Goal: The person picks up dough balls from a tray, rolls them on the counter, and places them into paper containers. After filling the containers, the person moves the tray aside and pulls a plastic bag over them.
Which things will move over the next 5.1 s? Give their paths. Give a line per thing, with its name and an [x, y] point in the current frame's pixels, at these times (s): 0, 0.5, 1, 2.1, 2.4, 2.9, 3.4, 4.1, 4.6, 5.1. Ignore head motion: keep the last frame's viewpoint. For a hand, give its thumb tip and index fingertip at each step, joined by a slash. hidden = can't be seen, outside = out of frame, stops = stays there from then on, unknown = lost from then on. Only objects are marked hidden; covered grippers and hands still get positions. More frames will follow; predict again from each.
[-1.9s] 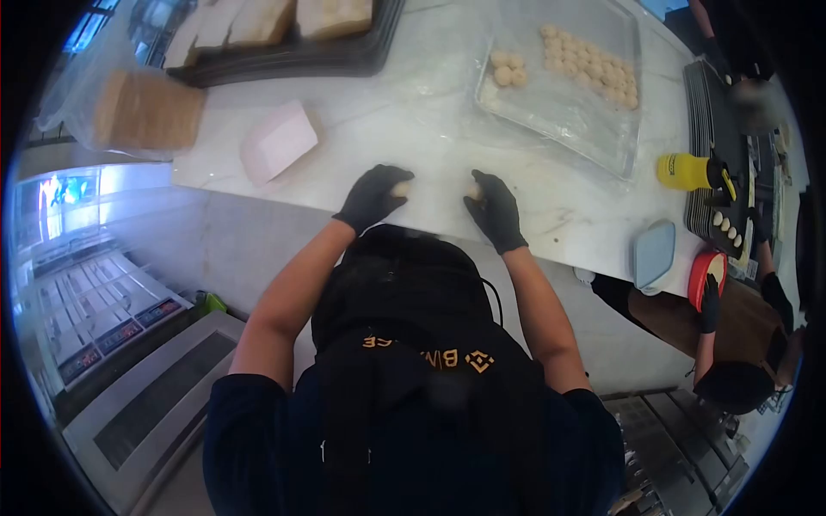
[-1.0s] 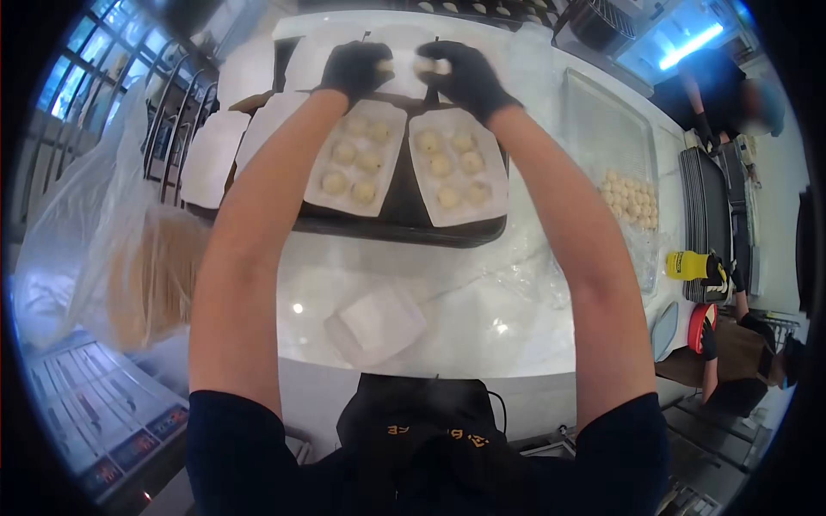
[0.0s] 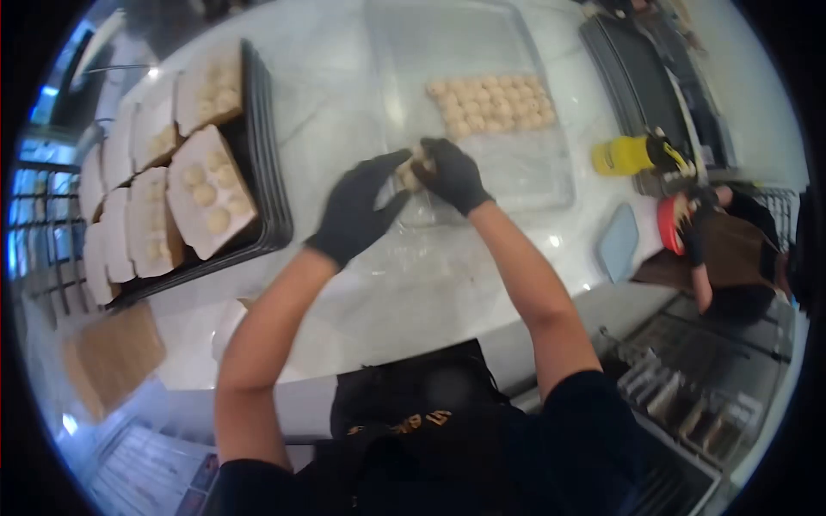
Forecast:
dough ball: hidden [428, 179] [447, 179] [419, 256] [413, 275] [386, 354] [368, 344] hidden hidden hidden
dough ball: hidden [438, 169] [473, 175] [508, 188] [516, 268] [489, 291] [467, 309] hidden hidden hidden
left hand: [403, 193]/[405, 159] [430, 186]/[430, 153] [448, 186]/[443, 165] [501, 174]/[485, 144] [405, 264]/[399, 250] [390, 352]/[387, 341] [373, 331]/[370, 321] [392, 350]/[392, 336] [384, 308]/[381, 303] [401, 331]/[400, 322]
right hand: [417, 164]/[425, 145] [431, 181]/[431, 162] [464, 177]/[468, 160] [496, 198]/[509, 159] [490, 281]/[489, 259] [438, 328]/[431, 323] [449, 309]/[445, 296] [452, 315]/[449, 301] [442, 287]/[442, 273] [424, 319]/[425, 309]

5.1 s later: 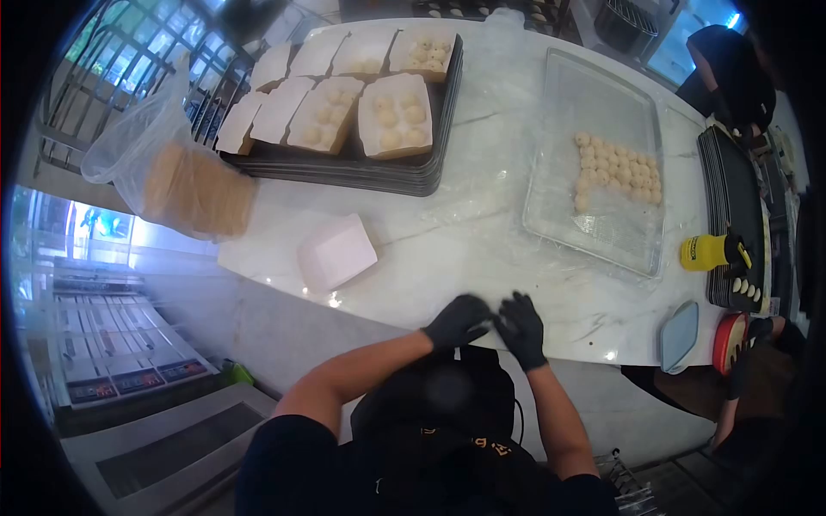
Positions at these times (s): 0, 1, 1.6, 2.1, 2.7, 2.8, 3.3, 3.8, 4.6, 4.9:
dough ball: hidden hidden hidden hidden hidden hidden [429, 273] [371, 32] [354, 61] [357, 58]
dough ball: hidden hidden hidden hidden [539, 313] [544, 308] [569, 270] [425, 16] hidden hidden
left hand: [482, 312]/[484, 304] [491, 298]/[495, 288] [454, 314]/[460, 305] [475, 297]/[474, 293] [459, 304]/[465, 295] [474, 304]/[478, 294] [439, 284]/[431, 261] [371, 33]/[370, 17] [352, 66]/[354, 54] [358, 59]/[362, 46]
right hand: [507, 309]/[512, 299] [522, 298]/[529, 288] [531, 320]/[539, 304] [518, 286]/[524, 275] [529, 314]/[538, 300] [522, 292]/[531, 280] [562, 281]/[569, 258] [421, 25]/[422, 10] [375, 63]/[371, 60] [381, 59]/[383, 57]

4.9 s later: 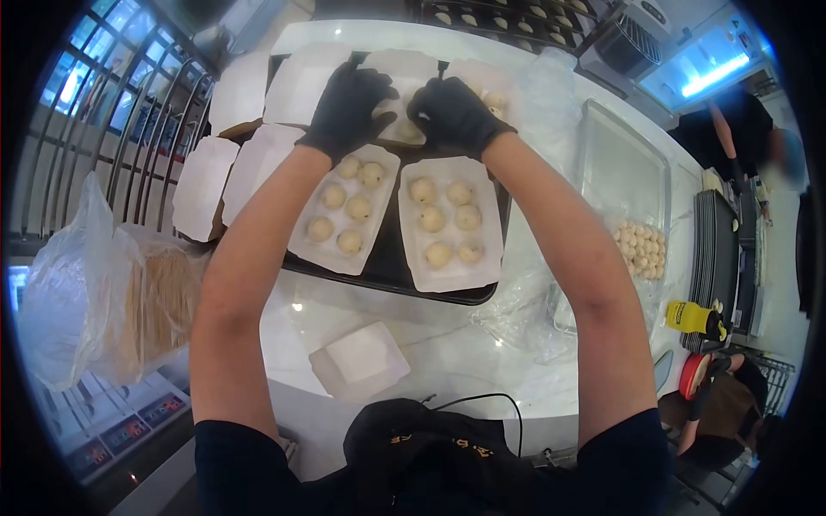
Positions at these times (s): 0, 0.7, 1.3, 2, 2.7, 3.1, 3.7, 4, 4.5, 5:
dough ball: hidden hidden hidden hidden [607, 290] [584, 311] [617, 312] [554, 356] hidden hidden
dough ball: hidden hidden hidden hidden hidden [639, 272] [623, 317] [642, 307] hidden hidden
left hand: [389, 113]/[397, 93] [414, 104]/[417, 86] [412, 115]/[410, 112] [618, 317]/[622, 292] [610, 294]/[615, 282] [594, 287]/[590, 278] [617, 302]/[614, 289] [563, 350]/[560, 337] [506, 391]/[515, 377] [504, 396]/[514, 383]
right hand: [422, 118]/[424, 113] [639, 247]/[645, 237] [612, 222]/[617, 216] [608, 219]/[610, 208] [653, 265]/[653, 254] [641, 265]/[650, 260] [615, 325]/[621, 306] [633, 302]/[643, 292] [542, 394]/[546, 386] [538, 403]/[542, 394]

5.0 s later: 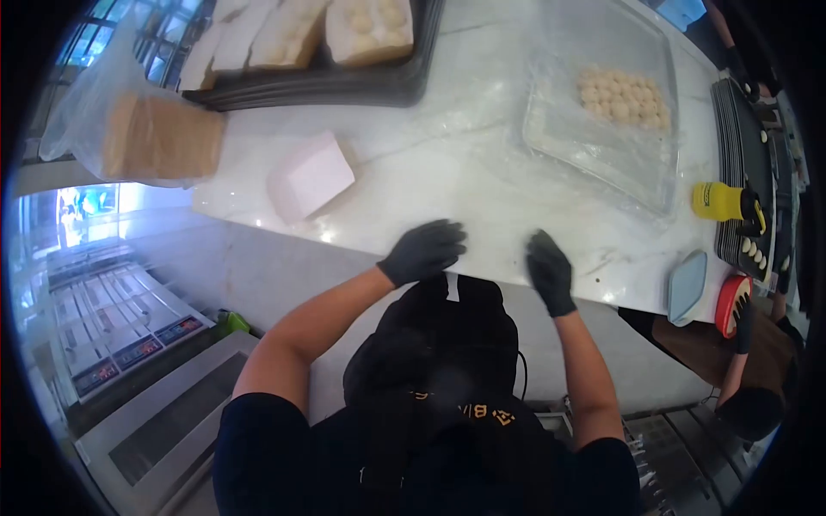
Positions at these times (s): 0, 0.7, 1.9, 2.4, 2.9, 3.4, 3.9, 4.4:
dough ball: hidden hidden [451, 218] [489, 229] [455, 244] outside outside hidden
dough ball: hidden hidden [561, 237] [552, 237] [541, 238] outside outside hidden
left hand: [474, 233]/[485, 216] [466, 257]/[468, 256] [467, 240]/[472, 227] [503, 228]/[512, 213] [455, 250]/[465, 224] outside outside outside
right hand: [525, 256]/[528, 242] [521, 253]/[526, 244] [545, 238]/[554, 229] [520, 228]/[533, 208] [534, 248]/[542, 220] outside outside outside

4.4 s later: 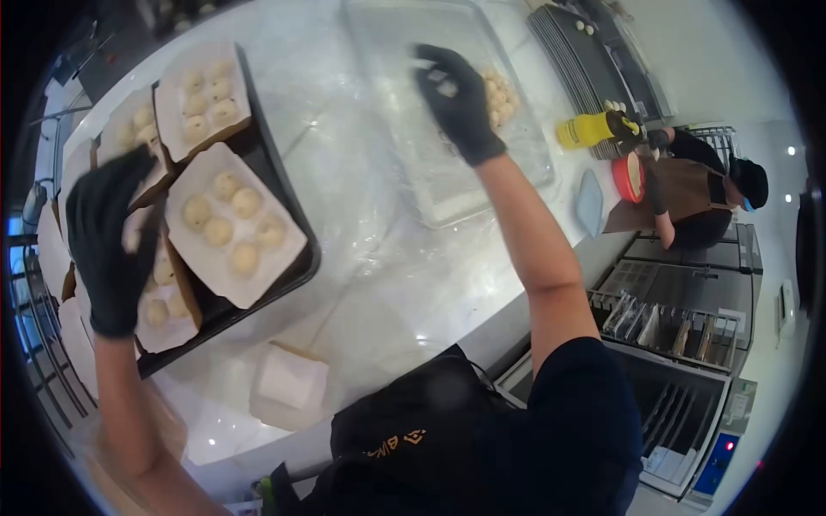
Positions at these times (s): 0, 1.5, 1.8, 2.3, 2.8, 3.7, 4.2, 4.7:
dough ball: hidden [468, 335] [456, 337] [435, 339] [414, 341] hidden hidden hidden
left hand: [148, 197]/[140, 160] [453, 331]/[445, 323] [424, 313]/[422, 301] [451, 332]/[453, 325] [418, 325]/[422, 315] [439, 327]/[440, 320] [431, 300]/[427, 288] [464, 321]/[461, 318]
right hand: [416, 75]/[416, 53] [475, 283]/[472, 267] [481, 264]/[479, 251] [473, 294]/[471, 283] [481, 278]/[482, 269] [476, 300]/[474, 287] [460, 268]/[459, 256] [474, 289]/[473, 278]

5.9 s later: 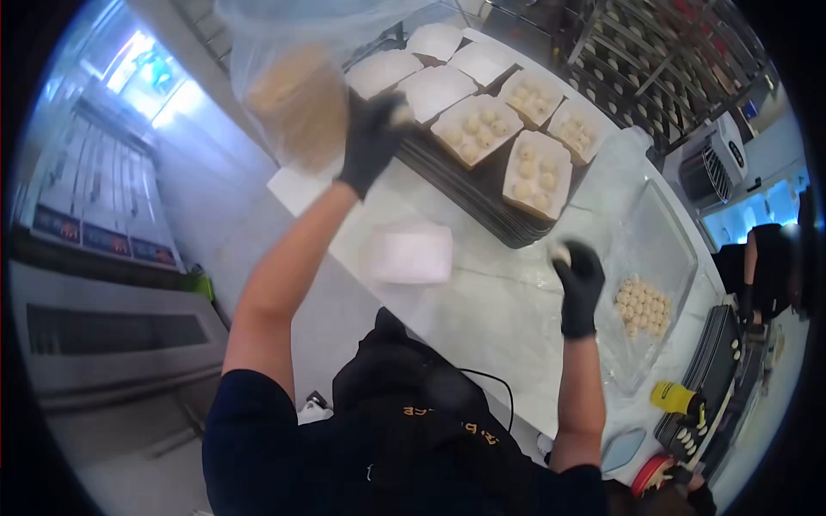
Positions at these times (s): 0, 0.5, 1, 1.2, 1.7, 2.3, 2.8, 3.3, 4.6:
dough ball: [403, 115] hidden hidden hidden [394, 100] stops
dough ball: [560, 254] [415, 91] [424, 108] stops
left hand: [411, 126]/[401, 100] [411, 103]/[420, 94] [415, 98]/[422, 93] [419, 102]/[418, 103] [546, 235]/[567, 226] [626, 310]/[629, 308] [626, 319]/[619, 309] [629, 314]/[619, 299] [619, 318]/[627, 314]
right hand: [555, 260]/[565, 242] [417, 90]/[413, 76] [461, 94]/[465, 81] [555, 217]/[569, 205] [634, 326]/[642, 327] [633, 367]/[630, 369] [630, 325]/[635, 313] stops

